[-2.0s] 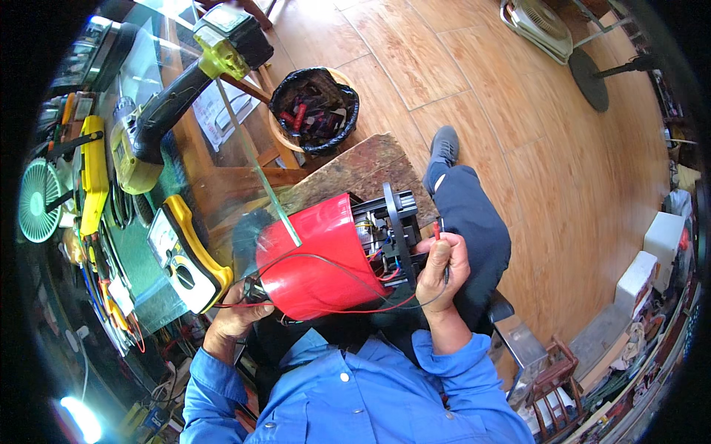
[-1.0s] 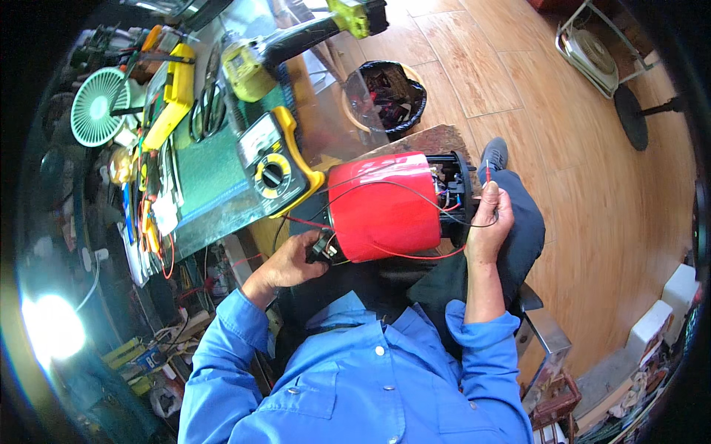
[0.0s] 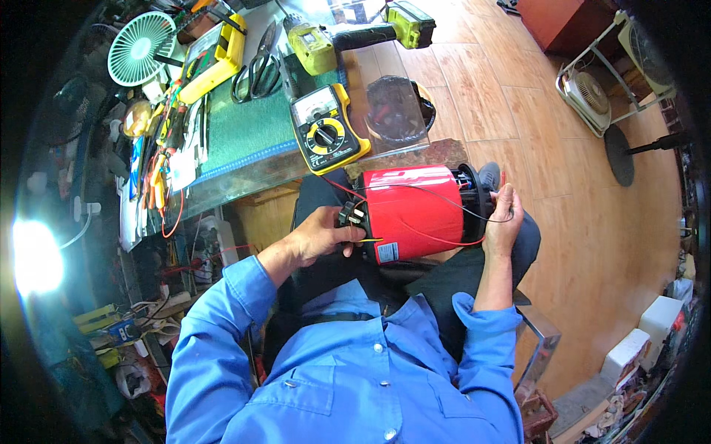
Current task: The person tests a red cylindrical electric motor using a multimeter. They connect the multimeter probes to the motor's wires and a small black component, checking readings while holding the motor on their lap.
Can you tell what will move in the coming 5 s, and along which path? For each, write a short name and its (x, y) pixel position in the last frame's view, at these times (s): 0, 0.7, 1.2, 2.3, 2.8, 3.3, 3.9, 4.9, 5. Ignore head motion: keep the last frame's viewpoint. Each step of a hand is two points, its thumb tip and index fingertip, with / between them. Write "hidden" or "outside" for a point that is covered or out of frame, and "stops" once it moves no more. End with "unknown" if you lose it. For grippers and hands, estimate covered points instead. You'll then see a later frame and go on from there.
red cylindrical motor unit: (414, 212) (421, 198) (419, 198) (401, 197) (408, 197) stops
black power plug with cord: (351, 215) (347, 200) (311, 186) (330, 226) hidden hidden hidden hidden hidden
red and black multimeter probes: (504, 184) (491, 170) (495, 173) (478, 174) (485, 171) (491, 175) (413, 269) hidden hidden
left hand: (362, 236)/(362, 228) (356, 221)/(360, 202) (327, 186)/(327, 178) (347, 223)/(351, 222) (362, 290)/(363, 264) (351, 275)/(358, 256) (342, 264)/(344, 237) (272, 236)/(259, 224) (278, 239)/(267, 228)
right hand: (510, 184)/(495, 194) (496, 168)/(487, 177) (502, 172)/(490, 186) (483, 172)/(471, 175) (492, 171)/(478, 183) (496, 177)/(486, 183) (411, 271)/(416, 261) (470, 197)/(477, 178) (470, 198)/(476, 179)

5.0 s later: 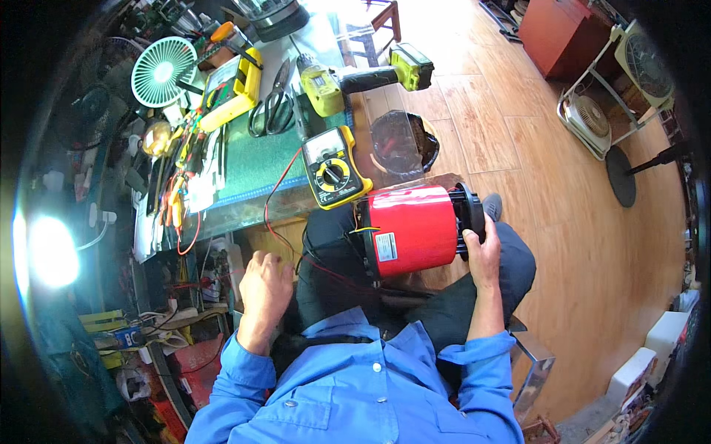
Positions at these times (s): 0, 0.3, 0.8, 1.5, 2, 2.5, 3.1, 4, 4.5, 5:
red cylindrical motor unit: (413, 230) (414, 230) (407, 231) (400, 239) (394, 243) (397, 243) (406, 241) (421, 232) (416, 214) (437, 222)
left hand: (287, 265)/(276, 255) (356, 260)/(353, 250) (350, 218)/(375, 223) (343, 223)/(369, 222) (338, 223)/(359, 219) (343, 225)/(362, 217) (346, 214)/(364, 214) (380, 247)/(368, 242) (354, 218)/(356, 209) (378, 224)/(384, 225)
right hand: (467, 229)/(473, 210) (465, 236)/(470, 217) (475, 224)/(469, 228) (479, 252)/(477, 259) (450, 264)/(460, 267) (463, 242)/(467, 242) (478, 226)/(483, 238) (482, 219)/(476, 221) (456, 211)/(465, 196) (474, 183)/(483, 175)

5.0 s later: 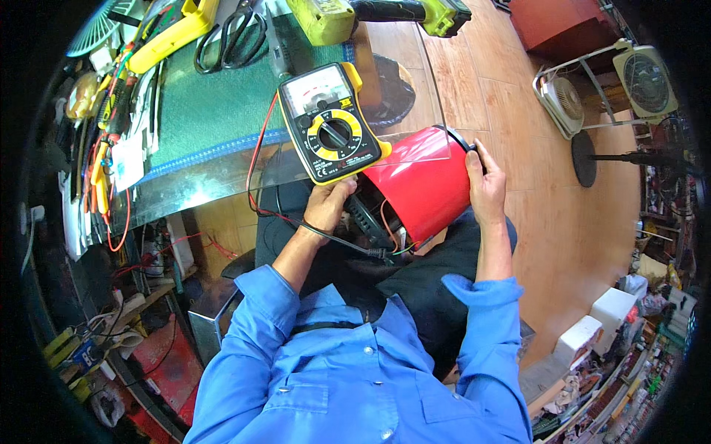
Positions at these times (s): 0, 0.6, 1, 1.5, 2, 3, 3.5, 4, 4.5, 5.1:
red cylindrical motor unit: (420, 186) (449, 187) (457, 190) (462, 193) (460, 192) (462, 178) (460, 178) (459, 183) (465, 181) (466, 171)
left hand: (351, 183)/(357, 184) (377, 194)/(386, 202) (404, 223)/(413, 202) (405, 189)/(407, 190) (411, 176)/(414, 183) (399, 172)/(393, 188) (435, 196)/(442, 174) (435, 197)/(444, 171) (442, 177)/(447, 159) (419, 165)/(422, 161)
right hand: (471, 151)/(475, 142) (466, 127)/(470, 142) (470, 128)/(474, 141) (498, 151)/(511, 142) (468, 229)/(487, 192) (447, 246)/(467, 237) (450, 247)/(467, 228) (429, 251)/(443, 241) (451, 247)/(461, 226) (441, 232)/(444, 192)

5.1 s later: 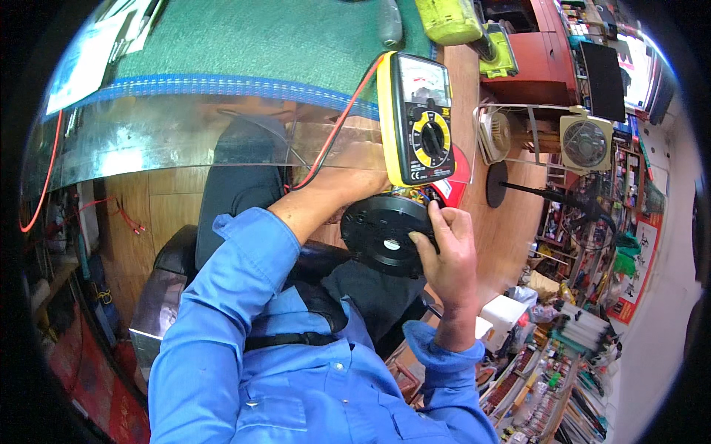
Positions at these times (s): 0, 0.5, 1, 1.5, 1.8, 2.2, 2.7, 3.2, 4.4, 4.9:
left hand: (393, 168)/(393, 164) (397, 174)/(399, 168) (405, 181)/(414, 167) (385, 176)/(382, 165) (391, 194)/(393, 178) (394, 188)/(394, 177) (396, 196)/(397, 191) (396, 161)/(390, 153) (379, 173)/(382, 152) (410, 200)/(423, 173)
right hand: (414, 238)/(431, 203) (424, 237)/(434, 218) (436, 237)/(443, 216) (422, 231)/(430, 211) (424, 234)/(434, 211) (416, 239)/(430, 205) (426, 213)/(434, 168) (430, 191)/(439, 159) (427, 196)/(440, 165) (428, 198)/(441, 167)

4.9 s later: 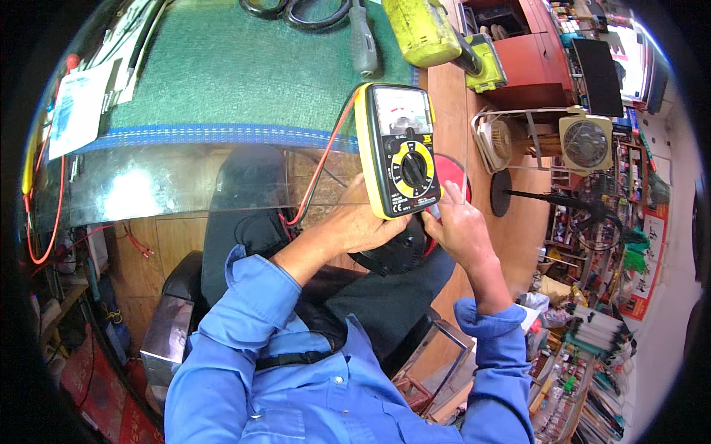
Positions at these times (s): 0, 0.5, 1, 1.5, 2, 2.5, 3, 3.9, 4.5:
red cylindrical motor unit: (443, 191) (435, 207) (425, 211) (425, 226) (422, 228) (423, 229) (425, 231) (422, 235) (422, 243)
left hand: (407, 221)/(419, 193) (409, 245)/(417, 225) (408, 253)/(405, 217) (392, 223)/(398, 181) (392, 216)/(399, 180) (398, 185)/(392, 173) (397, 191)/(396, 178) (395, 207)/(395, 185) (390, 214)/(394, 194)
right hand: (427, 216)/(438, 184) (452, 184)/(460, 170) (461, 183)/(456, 186) (457, 185)/(449, 188) (456, 187)/(446, 190) (455, 186)/(445, 189) (454, 188)/(446, 191) (458, 190)/(449, 190) (456, 195)/(445, 197)

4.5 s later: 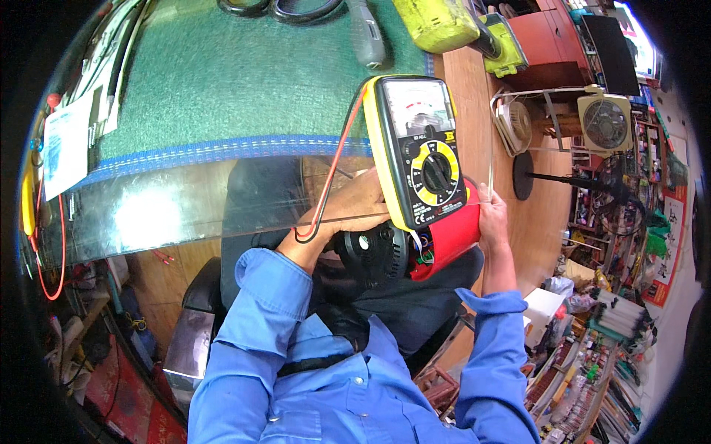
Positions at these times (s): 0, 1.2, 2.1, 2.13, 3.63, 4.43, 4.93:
red cylindrical motor unit: (447, 238) (441, 221) stops
black power plug with cord: hidden hidden hidden hidden (346, 317) (375, 320) (380, 296)
red and black multimeter probes: hidden hidden hidden hidden (351, 320) (392, 317) (408, 318)
left hand: (413, 213)/(416, 191) (341, 193)/(340, 170) (313, 239)/(311, 235) (312, 240)/(309, 236) (328, 315)/(333, 302) (349, 325)/(361, 308) (362, 304)/(380, 280)
right hand: (480, 185)/(469, 187) (491, 199)/(494, 191) (350, 318)/(350, 312) (349, 318)/(348, 312) (354, 331)/(343, 317) (384, 319)/(386, 304) (406, 313)/(407, 306)

